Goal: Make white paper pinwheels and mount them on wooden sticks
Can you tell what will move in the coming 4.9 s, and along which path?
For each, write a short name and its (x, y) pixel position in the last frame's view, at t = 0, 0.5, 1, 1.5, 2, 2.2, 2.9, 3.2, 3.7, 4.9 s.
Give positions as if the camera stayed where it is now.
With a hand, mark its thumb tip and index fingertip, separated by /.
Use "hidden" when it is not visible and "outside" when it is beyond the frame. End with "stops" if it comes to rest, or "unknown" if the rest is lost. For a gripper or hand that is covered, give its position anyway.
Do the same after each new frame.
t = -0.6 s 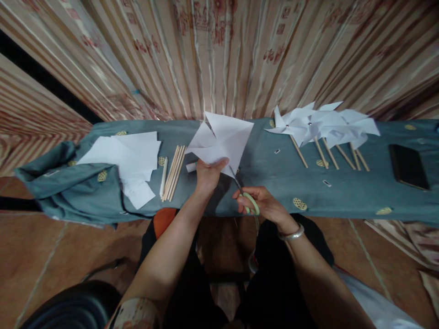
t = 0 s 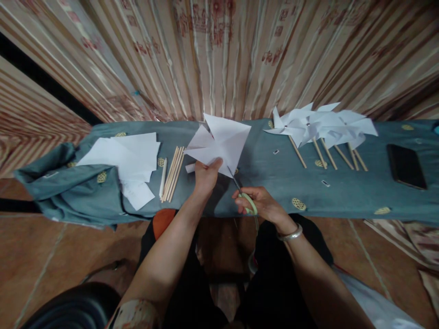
white paper square with diagonal slits: (219, 143) (221, 145) (222, 146) (225, 147) (226, 148) (227, 148) (229, 150) (229, 150) (231, 151) (232, 153)
left hand: (223, 158)/(218, 155) (225, 162)/(220, 158) (225, 162)/(220, 158) (227, 164)/(223, 159) (229, 165)/(224, 160) (229, 166)/(224, 161) (231, 167)/(226, 164) (231, 167)/(226, 163) (232, 168)/(228, 165) (234, 170)/(230, 167)
right hand: (233, 202)/(234, 202) (233, 201)/(235, 203) (233, 200)/(235, 201) (233, 199)/(234, 200) (233, 199)/(235, 200) (233, 199)/(235, 200) (233, 198)/(236, 199) (232, 198)/(236, 200) (233, 196)/(235, 197) (234, 193)/(236, 197)

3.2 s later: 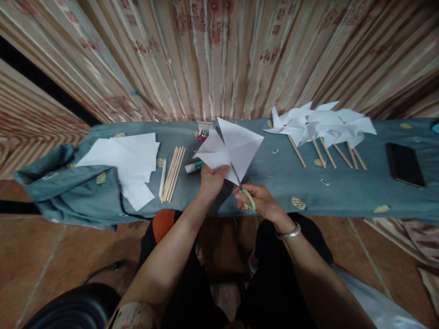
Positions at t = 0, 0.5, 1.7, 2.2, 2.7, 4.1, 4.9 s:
white paper square with diagonal slits: (228, 150) (230, 151) (232, 153) (231, 153) (232, 154) (229, 153) (232, 169)
green-handled scissors: (241, 188) (242, 187) (244, 188) (244, 188) (244, 187) (243, 188) (272, 182)
left hand: (230, 167)/(226, 162) (232, 168)/(227, 165) (233, 170)/(229, 167) (233, 170)/(230, 167) (234, 171)/(230, 168) (232, 170)/(228, 167) (230, 185)/(225, 174)

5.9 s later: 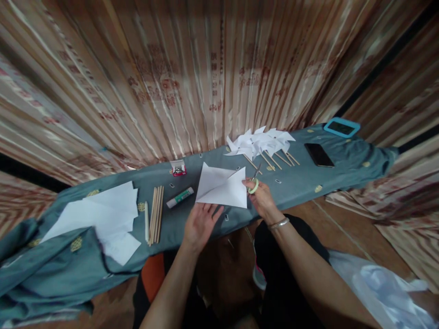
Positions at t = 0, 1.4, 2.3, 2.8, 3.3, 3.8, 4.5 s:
white paper square with diagonal slits: (222, 186) (193, 181) (195, 181) (195, 181) (195, 181) (194, 181) (202, 183)
green-handled scissors: (254, 179) (226, 212) (225, 212) (224, 213) (223, 213) (223, 213) (225, 209)
left hand: (199, 201)/(207, 198) (183, 183)/(182, 176) (186, 183)/(186, 176) (186, 182)/(185, 177) (185, 183)/(183, 177) (185, 183)/(182, 177) (193, 183)/(192, 178)
right hand: (242, 181)/(245, 181) (221, 218)/(220, 223) stops

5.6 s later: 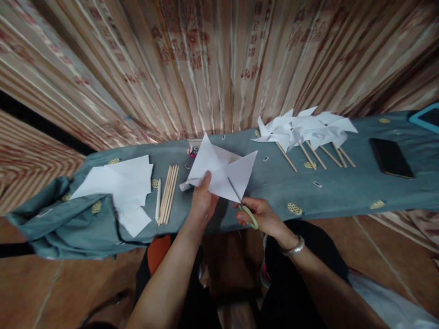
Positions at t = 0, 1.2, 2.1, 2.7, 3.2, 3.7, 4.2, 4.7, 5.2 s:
white paper square with diagonal slits: (222, 170) (224, 170) (223, 170) (224, 170) (224, 170) (219, 167) (234, 177) (239, 185) (237, 189)
green-handled scissors: (242, 205) (244, 202) (244, 203) (245, 203) (246, 206) (268, 210) (283, 185) (281, 180) (276, 180)
left hand: (209, 171)/(210, 163) (213, 172)/(216, 167) (214, 172)/(215, 165) (214, 172)/(216, 165) (215, 171)/(216, 164) (210, 169)/(208, 162) (227, 177)/(226, 171) (241, 188)/(236, 180) (230, 196)/(221, 184)
right hand: (233, 216)/(234, 210) (233, 213)/(235, 209) (234, 211)/(236, 209) (234, 211)/(236, 210) (236, 219)/(239, 214) (258, 220)/(262, 213) (283, 191)/(289, 182) (281, 189)/(287, 185) (278, 186)/(281, 183)

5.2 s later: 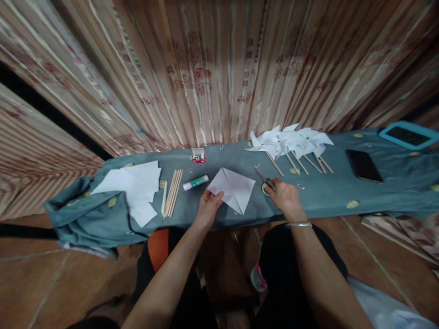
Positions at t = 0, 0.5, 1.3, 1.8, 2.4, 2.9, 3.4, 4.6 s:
green and white glue stick: (196, 183) (196, 183) (206, 181) (226, 186) (241, 176) (241, 174) (240, 177) (229, 177)
white glue stick cap: (187, 186) (190, 187) (197, 188) (215, 193) (196, 183) stops
left hand: (224, 192)/(218, 184) (202, 192)/(200, 183) (203, 189)/(201, 183) (223, 196)/(220, 187) (198, 185)/(199, 176) (236, 205)/(237, 191) (240, 212)/(239, 196) (242, 212)/(240, 197)
right hand: (267, 188)/(271, 186) (265, 185)/(267, 185) (244, 184)/(243, 182) (237, 179)/(237, 183) (245, 176)/(245, 178) (247, 174)/(247, 178) (240, 182)/(242, 180) (230, 183)/(235, 180)

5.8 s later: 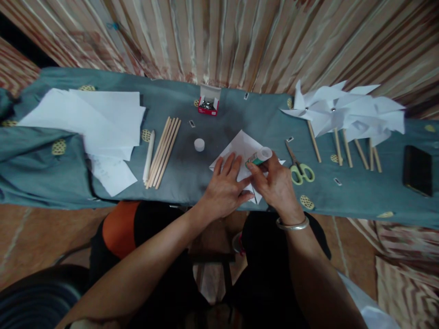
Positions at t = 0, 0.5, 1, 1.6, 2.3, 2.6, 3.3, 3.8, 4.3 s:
green and white glue stick: (259, 157) (263, 158) (266, 155) (262, 151) (260, 156) (298, 153) (277, 158) (260, 159) (257, 160)
white glue stick cap: (200, 144) (200, 144) (200, 144) (200, 144) (200, 144) (200, 144) (199, 143) (228, 154) (231, 156)
left hand: (254, 197)/(254, 178) (254, 197)/(255, 177) (253, 197)/(255, 177) (253, 197)/(255, 177) (254, 196)/(255, 176) (253, 197)/(254, 177) (203, 147)/(203, 135) (230, 161)/(227, 148) (233, 162)/(230, 150)
right hand: (249, 164)/(254, 160) (252, 165)/(257, 160) (255, 163)/(259, 157) (251, 158)/(256, 154) (251, 163)/(255, 160) (298, 150)/(289, 156) (285, 153)/(276, 155) (265, 161)/(263, 156) (262, 163)/(261, 156)

